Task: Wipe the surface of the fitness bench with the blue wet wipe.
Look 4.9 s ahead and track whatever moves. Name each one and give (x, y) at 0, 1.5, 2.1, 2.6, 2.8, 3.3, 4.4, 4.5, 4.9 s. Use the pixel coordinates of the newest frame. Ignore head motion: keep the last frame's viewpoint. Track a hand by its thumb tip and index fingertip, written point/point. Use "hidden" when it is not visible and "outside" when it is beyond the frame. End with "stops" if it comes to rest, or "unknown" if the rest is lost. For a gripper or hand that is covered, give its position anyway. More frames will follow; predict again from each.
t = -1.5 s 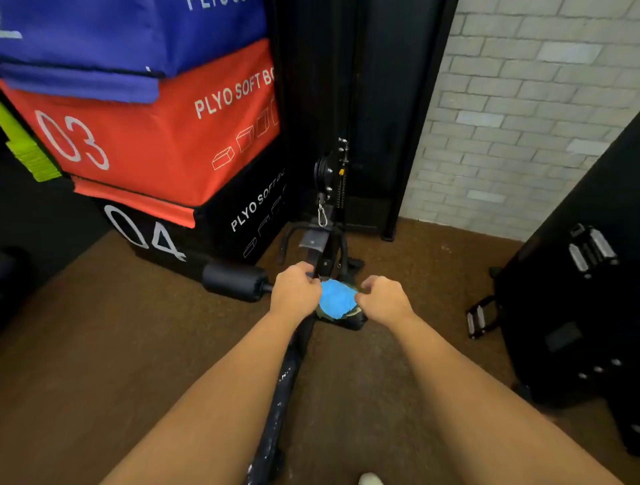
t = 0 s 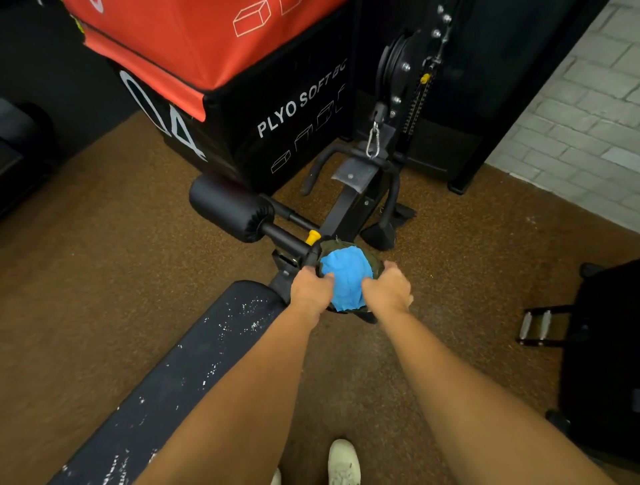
blue wet wipe on olive camouflage cloth: (348, 277) (258, 329) (265, 327) (266, 328) (266, 320) (256, 324) (251, 318) (249, 327) (256, 317)
left hand: (331, 274)/(324, 276) (225, 348)/(228, 332) (210, 353)/(199, 338) (208, 355)/(197, 341) (209, 356)/(197, 341) (208, 356)/(195, 340) (212, 359)/(198, 343) stops
right hand: (370, 280)/(384, 264) (276, 326)/(275, 302) (243, 339)/(248, 320) (249, 338)/(254, 318) (245, 324)/(254, 301) (236, 333)/(241, 307) (235, 328)/(241, 302) (239, 341)/(241, 315) (245, 330)/(249, 305)

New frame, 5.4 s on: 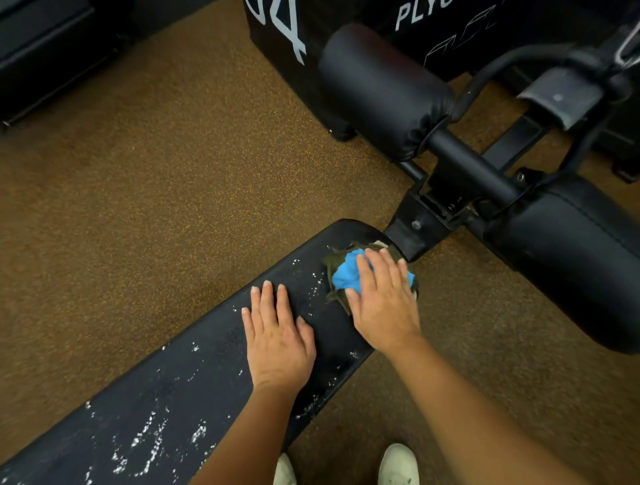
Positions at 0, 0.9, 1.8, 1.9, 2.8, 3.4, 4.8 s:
blue wet wipe on olive camouflage cloth: (370, 277) (377, 277) (368, 302) (378, 300) (394, 270) (371, 267) (344, 232)
left hand: (298, 319)/(278, 290) (298, 310)/(276, 282) (298, 312)/(276, 281) (298, 312)/(276, 281) (299, 311)/(276, 282) (303, 295)/(277, 268) (302, 295)/(277, 267)
right hand: (352, 290)/(366, 261) (351, 278)/(371, 244) (344, 311)/(365, 278) (357, 306)/(379, 276) (370, 267)/(402, 243) (350, 276)/(366, 245) (319, 234)/(325, 206)

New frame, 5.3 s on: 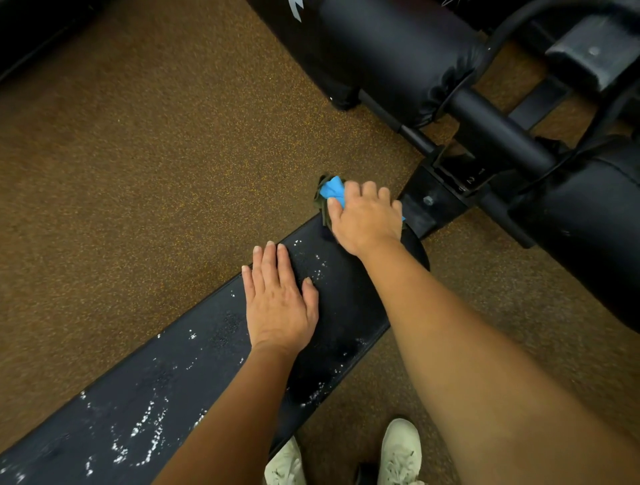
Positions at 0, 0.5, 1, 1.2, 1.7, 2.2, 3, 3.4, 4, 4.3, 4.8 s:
blue wet wipe on olive camouflage cloth: (356, 203) (389, 219) (404, 248) (399, 274) (371, 307) (362, 316) (358, 317) (350, 322) (333, 348) (370, 305) (367, 316)
left hand: (305, 278)/(277, 247) (305, 279)/(278, 247) (303, 287)/(276, 251) (302, 290)/(276, 255) (300, 296)/(274, 259) (288, 297)/(274, 261) (280, 312)/(268, 275) stops
right hand: (334, 198)/(352, 189) (375, 216)/(406, 208) (381, 254)/(431, 242) (373, 281)/(423, 271) (341, 310)/(373, 276) (339, 321)/(364, 285) (338, 320)/(368, 288) (329, 325)/(364, 295) (306, 355)/(344, 324) (348, 310)/(392, 299) (345, 318)/(392, 314)

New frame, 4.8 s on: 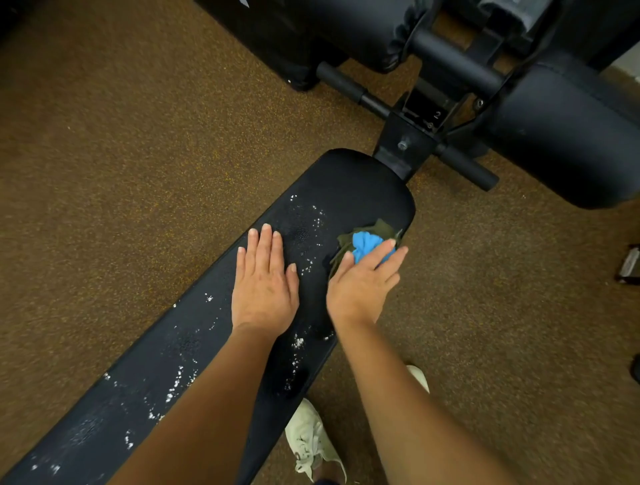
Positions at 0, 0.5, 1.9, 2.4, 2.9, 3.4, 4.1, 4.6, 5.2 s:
blue wet wipe on olive camouflage cloth: (368, 252) (361, 253) (343, 229) (321, 228) (319, 236) (322, 218) (315, 226) (313, 210) (288, 230)
left hand: (289, 264)/(270, 233) (288, 264)/(270, 234) (281, 265)/(263, 238) (275, 267)/(256, 241) (268, 268)/(247, 245) (262, 269)/(239, 248) (258, 269)/(230, 250) (255, 272)/(224, 254) (245, 277)/(214, 262)
right hand: (349, 257)/(389, 246) (338, 260)/(379, 243) (317, 228)/(330, 194) (292, 230)/(301, 194) (296, 247)/(291, 214) (299, 228)/(292, 195) (291, 238)/(282, 204) (286, 218)/(284, 184) (265, 249)/(253, 226)

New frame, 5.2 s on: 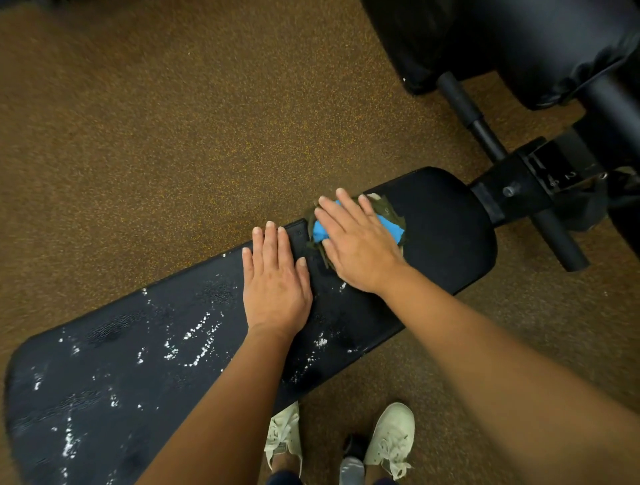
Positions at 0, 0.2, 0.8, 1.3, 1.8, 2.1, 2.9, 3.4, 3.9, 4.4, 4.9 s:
blue wet wipe on olive camouflage cloth: (356, 230) (376, 219) (358, 233) (372, 220) (378, 204) (358, 218) (349, 215) (350, 213) (346, 216) (330, 247) (355, 251)
left hand: (297, 258)/(275, 230) (298, 258)/(276, 230) (298, 259)/(276, 231) (298, 259)/(277, 231) (297, 261)/(277, 230) (290, 262)/(266, 233) (279, 269)/(256, 239) (279, 269)/(256, 240) (279, 268)/(256, 239) (277, 270)/(256, 240) (275, 271)/(257, 241)
right hand: (327, 239)/(323, 211) (345, 218)/(348, 189) (333, 246)/(324, 216) (346, 228)/(348, 189) (353, 203)/(361, 178) (337, 229)/(339, 193) (323, 220)/(329, 197) (319, 213)/(332, 201) (316, 221)/(323, 198) (306, 267)/(305, 240) (331, 265)/(330, 230)

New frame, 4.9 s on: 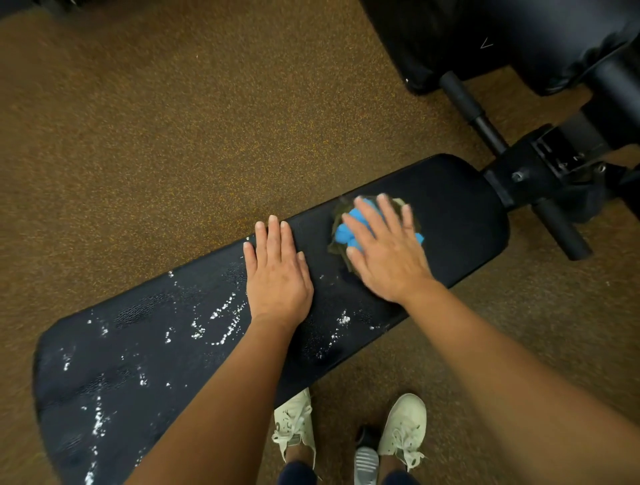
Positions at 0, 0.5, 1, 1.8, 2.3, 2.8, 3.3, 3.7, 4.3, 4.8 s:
blue wet wipe on olive camouflage cloth: (374, 233) (367, 249) (350, 288) (360, 308) (368, 295) (363, 300) (364, 307) (362, 307) (360, 295) (338, 322)
left hand: (298, 252)/(279, 225) (295, 260)/(275, 231) (290, 274)/(271, 244) (289, 283)/(270, 251) (289, 283)/(270, 251) (289, 283)/(270, 251) (289, 283)/(270, 251) (286, 287)/(267, 254) (285, 287)/(267, 257) (281, 296)/(268, 261)
right hand: (351, 246)/(348, 214) (336, 257)/(346, 223) (325, 303)/(329, 263) (336, 320)/(347, 279) (342, 299)/(362, 262) (336, 312)/(349, 272) (342, 321)/(343, 280) (342, 325)/(339, 284) (332, 304)/(348, 266) (310, 332)/(330, 293)

